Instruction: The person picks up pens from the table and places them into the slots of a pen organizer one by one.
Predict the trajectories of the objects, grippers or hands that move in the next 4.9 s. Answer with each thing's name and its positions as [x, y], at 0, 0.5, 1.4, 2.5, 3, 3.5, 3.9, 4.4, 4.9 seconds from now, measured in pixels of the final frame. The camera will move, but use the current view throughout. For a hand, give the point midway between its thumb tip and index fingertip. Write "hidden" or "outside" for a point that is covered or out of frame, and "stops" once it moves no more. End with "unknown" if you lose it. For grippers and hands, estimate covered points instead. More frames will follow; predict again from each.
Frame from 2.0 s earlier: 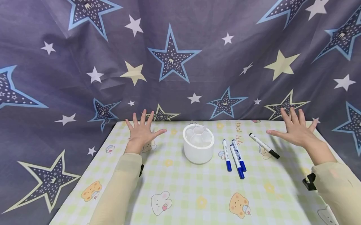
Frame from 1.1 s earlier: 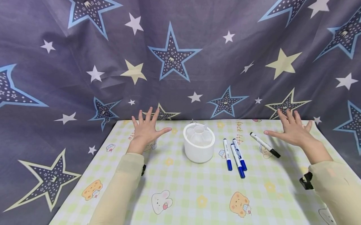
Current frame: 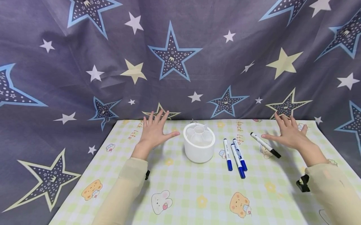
left hand: [169, 121] [173, 125] [179, 130] stops
right hand: [264, 123] [262, 126] [259, 131] [262, 131] [262, 133] [260, 139] [259, 143] [257, 145] [256, 142]

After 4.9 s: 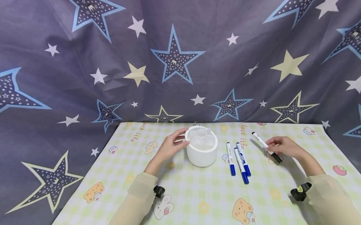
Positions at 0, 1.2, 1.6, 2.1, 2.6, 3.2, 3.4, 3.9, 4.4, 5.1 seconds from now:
white marker with black cap: [267, 148] [251, 140] [243, 137] [235, 132] [229, 126] [222, 122] [221, 122] [219, 123] stops
right hand: [260, 146] [245, 140] [237, 136] [229, 131] [224, 125] [218, 123] [216, 123] [214, 124] [212, 126] [211, 128]

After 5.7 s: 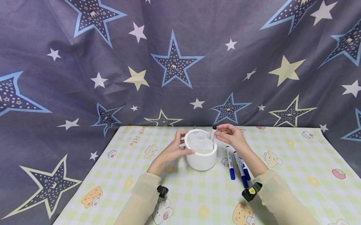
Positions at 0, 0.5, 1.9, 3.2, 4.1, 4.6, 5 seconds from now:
white marker with blue cap: [243, 165] [243, 165] [243, 165] [243, 165] [244, 160] [244, 159] [244, 156]
right hand: [213, 130] [219, 131] [235, 142] [235, 155] [237, 152] [237, 150] [237, 148]

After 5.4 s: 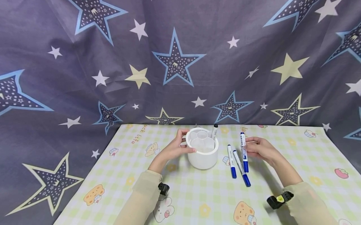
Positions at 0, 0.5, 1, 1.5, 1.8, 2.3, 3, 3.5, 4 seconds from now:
white marker with blue cap: [244, 153] [243, 150] [242, 147] [239, 144] [237, 142] [232, 140] [227, 137] [225, 135] [223, 135]
right hand: [238, 144] [237, 142] [236, 140] [235, 136] [234, 135] [230, 132] [225, 131] [225, 129] [222, 131]

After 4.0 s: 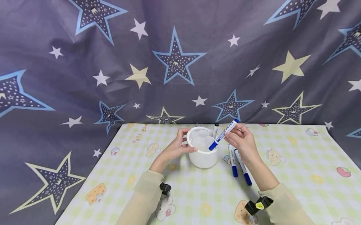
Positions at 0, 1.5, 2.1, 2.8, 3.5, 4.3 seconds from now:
white marker with blue cap: [224, 134] [211, 146] stops
right hand: [223, 130] [224, 139] [237, 142] [239, 145] [236, 148] [234, 156]

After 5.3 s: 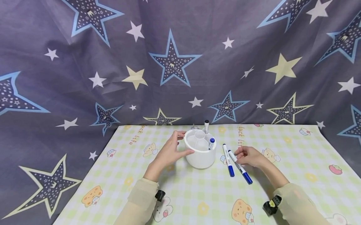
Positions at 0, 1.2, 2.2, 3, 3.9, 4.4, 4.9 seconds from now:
white marker with blue cap: [240, 166] [243, 161] [236, 150] [233, 145] [228, 132] [227, 127] [224, 129]
right hand: [231, 158] [234, 152] [232, 142] [231, 138] [227, 126] [227, 123] [225, 126]

